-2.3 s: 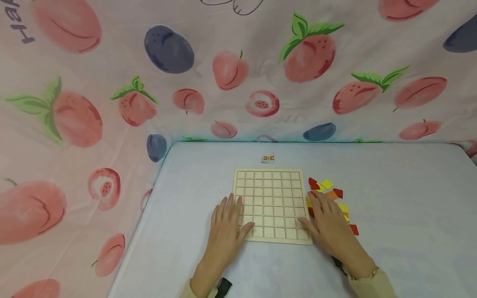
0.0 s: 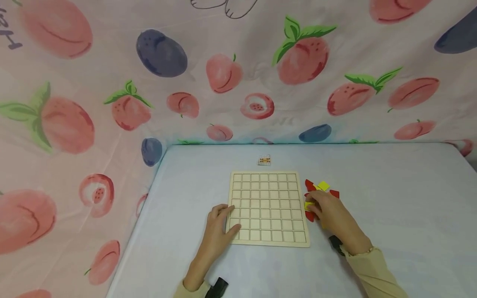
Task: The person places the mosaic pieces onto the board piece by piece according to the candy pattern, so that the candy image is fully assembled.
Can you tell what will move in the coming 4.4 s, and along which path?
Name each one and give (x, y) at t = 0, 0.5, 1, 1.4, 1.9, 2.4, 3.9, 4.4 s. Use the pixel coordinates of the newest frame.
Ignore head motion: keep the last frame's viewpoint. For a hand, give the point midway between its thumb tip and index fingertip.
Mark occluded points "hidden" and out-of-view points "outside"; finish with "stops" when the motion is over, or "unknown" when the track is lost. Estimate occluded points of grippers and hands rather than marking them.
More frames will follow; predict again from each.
yellow square tile: (308, 205) (302, 203) (295, 204) stops
red quarter-circle tile: (309, 216) (309, 216) (309, 216) (309, 216) (309, 216) (310, 215) (301, 195) (296, 193)
right hand: (308, 205) (301, 204) (295, 204) (295, 203) (305, 207) (310, 217) (299, 199) (294, 195)

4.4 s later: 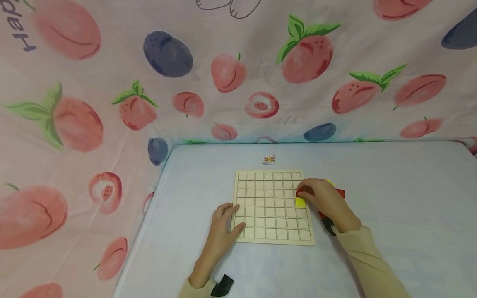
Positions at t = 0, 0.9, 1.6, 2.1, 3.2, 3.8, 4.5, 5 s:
red quarter-circle tile: (321, 214) (321, 214) (321, 214) (321, 214) (326, 213) (323, 212) (313, 207) (305, 207)
right hand: (298, 194) (298, 193) (306, 197) (317, 210) (321, 218) (318, 217) (311, 211) (304, 209)

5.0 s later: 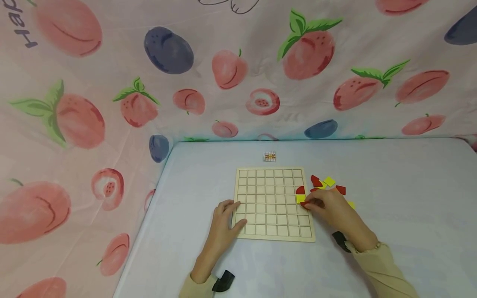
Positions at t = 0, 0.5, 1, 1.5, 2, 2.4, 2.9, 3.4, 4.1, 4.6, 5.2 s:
orange square tile: (335, 191) (335, 191) (335, 191) (335, 191) (335, 191) (335, 191) (334, 192) (335, 192) (337, 191) (324, 189) (302, 190)
right hand: (305, 206) (303, 209) (302, 210) (304, 211) (307, 206) (321, 199) (329, 194) (332, 194) (333, 197) (318, 194) (299, 192)

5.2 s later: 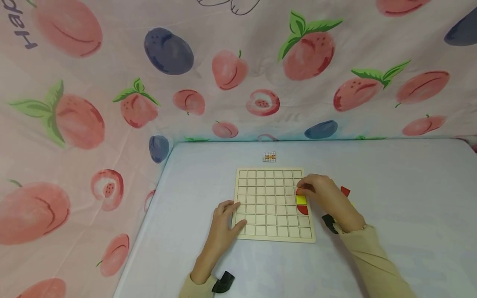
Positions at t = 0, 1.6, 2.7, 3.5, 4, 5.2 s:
orange square tile: (302, 190) (291, 200) stops
red quarter-circle tile: (317, 184) (317, 184) (317, 184) (317, 185) (316, 185) (295, 187)
right hand: (299, 192) (290, 199) (313, 192) (314, 189) (313, 189) (294, 189)

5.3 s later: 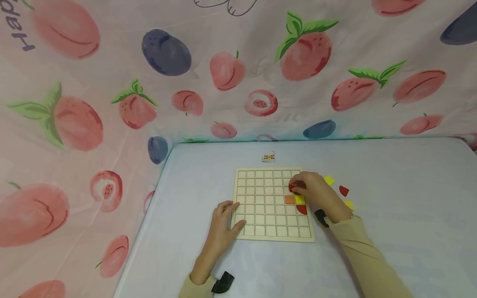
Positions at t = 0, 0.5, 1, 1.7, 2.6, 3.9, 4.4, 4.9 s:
red quarter-circle tile: hidden hidden hidden hidden (313, 180) (315, 184) (314, 185) (310, 191)
right hand: (292, 189) (288, 190) (287, 191) (294, 185) (311, 184) (314, 183) (312, 186) (305, 193)

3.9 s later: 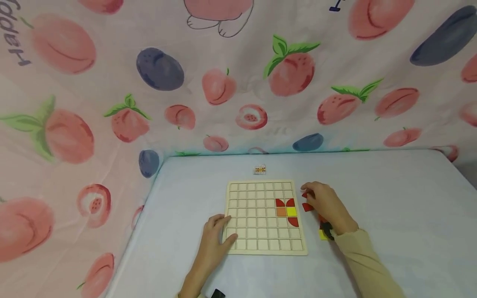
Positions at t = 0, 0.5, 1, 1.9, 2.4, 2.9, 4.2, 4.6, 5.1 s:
red quarter-circle tile: (306, 195) (305, 196) (300, 201) (283, 218) stops
right hand: (304, 193) (302, 196) (296, 203) (283, 220) (282, 224) (281, 224) (294, 210) (306, 206) (313, 203)

